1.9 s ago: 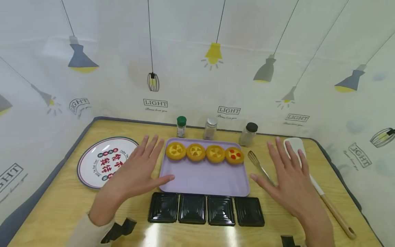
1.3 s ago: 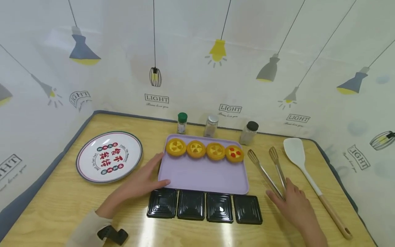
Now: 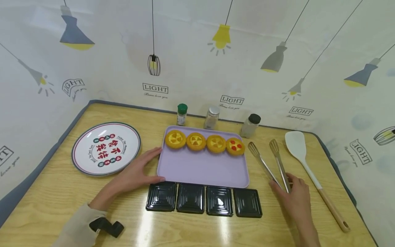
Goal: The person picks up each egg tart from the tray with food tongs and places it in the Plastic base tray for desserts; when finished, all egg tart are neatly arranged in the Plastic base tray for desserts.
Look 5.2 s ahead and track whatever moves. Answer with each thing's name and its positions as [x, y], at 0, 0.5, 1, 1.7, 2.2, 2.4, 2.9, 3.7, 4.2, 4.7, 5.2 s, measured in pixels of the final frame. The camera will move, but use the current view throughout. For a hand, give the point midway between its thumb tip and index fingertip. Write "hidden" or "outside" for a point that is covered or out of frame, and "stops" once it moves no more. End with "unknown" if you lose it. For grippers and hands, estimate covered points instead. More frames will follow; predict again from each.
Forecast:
metal food tongs: [273, 167] [273, 167] [264, 162] [257, 168] [256, 168] [255, 167] [256, 167] [220, 181] [190, 195] [189, 195] [230, 167]
egg tart with red berries: [235, 147] [235, 147] [235, 147] [235, 147] [235, 146] [235, 147] [236, 146] [191, 164] [163, 191] stops
right hand: [275, 174] [274, 173] [267, 171] [261, 174] [260, 174] [260, 174] [260, 174] [235, 188] [211, 202] [208, 201] [237, 174]

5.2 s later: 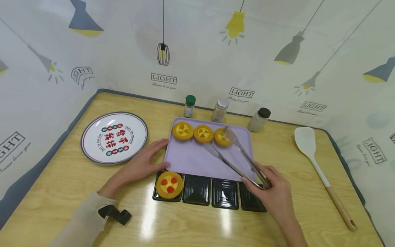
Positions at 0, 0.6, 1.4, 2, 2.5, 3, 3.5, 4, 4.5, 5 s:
metal food tongs: [241, 162] [246, 156] [245, 157] [245, 156] [250, 154] [249, 175] [234, 197] [232, 198] [238, 153] [228, 150]
egg tart with orange fruit: [223, 137] [223, 137] [224, 138] [224, 138] [229, 134] [215, 154] [198, 186] [196, 190] stops
right hand: [245, 169] [252, 163] [250, 164] [250, 163] [255, 162] [256, 180] [247, 202] [245, 202] [245, 161] [236, 157]

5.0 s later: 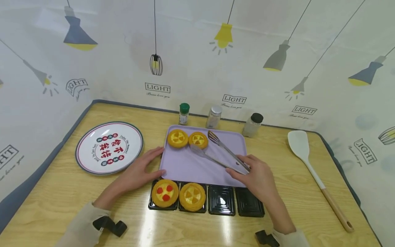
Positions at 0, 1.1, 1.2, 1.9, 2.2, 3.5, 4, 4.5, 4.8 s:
metal food tongs: [222, 155] [219, 156] [220, 156] [235, 159] [253, 181] [259, 211] [245, 179] [203, 145] [199, 146]
egg tart with yellow fruit: [198, 141] [198, 141] [198, 141] [209, 141] [219, 160] [222, 195] stops
right hand: [230, 162] [228, 162] [228, 162] [243, 167] [262, 188] [269, 214] [254, 185] [215, 153] [210, 152]

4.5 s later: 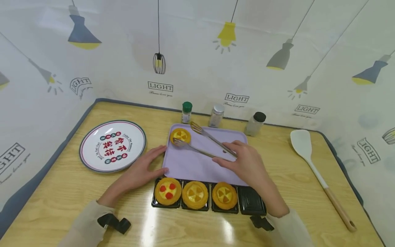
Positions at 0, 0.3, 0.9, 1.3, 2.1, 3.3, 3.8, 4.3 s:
metal food tongs: [206, 143] [202, 144] [200, 144] [200, 143] [274, 170] [296, 214] [298, 170] [287, 162]
egg tart with yellow fruit: [180, 137] [180, 137] [181, 137] [181, 135] [237, 154] [255, 195] stops
right hand: [217, 151] [213, 151] [210, 151] [211, 151] [280, 177] [306, 218] [304, 179] [291, 168]

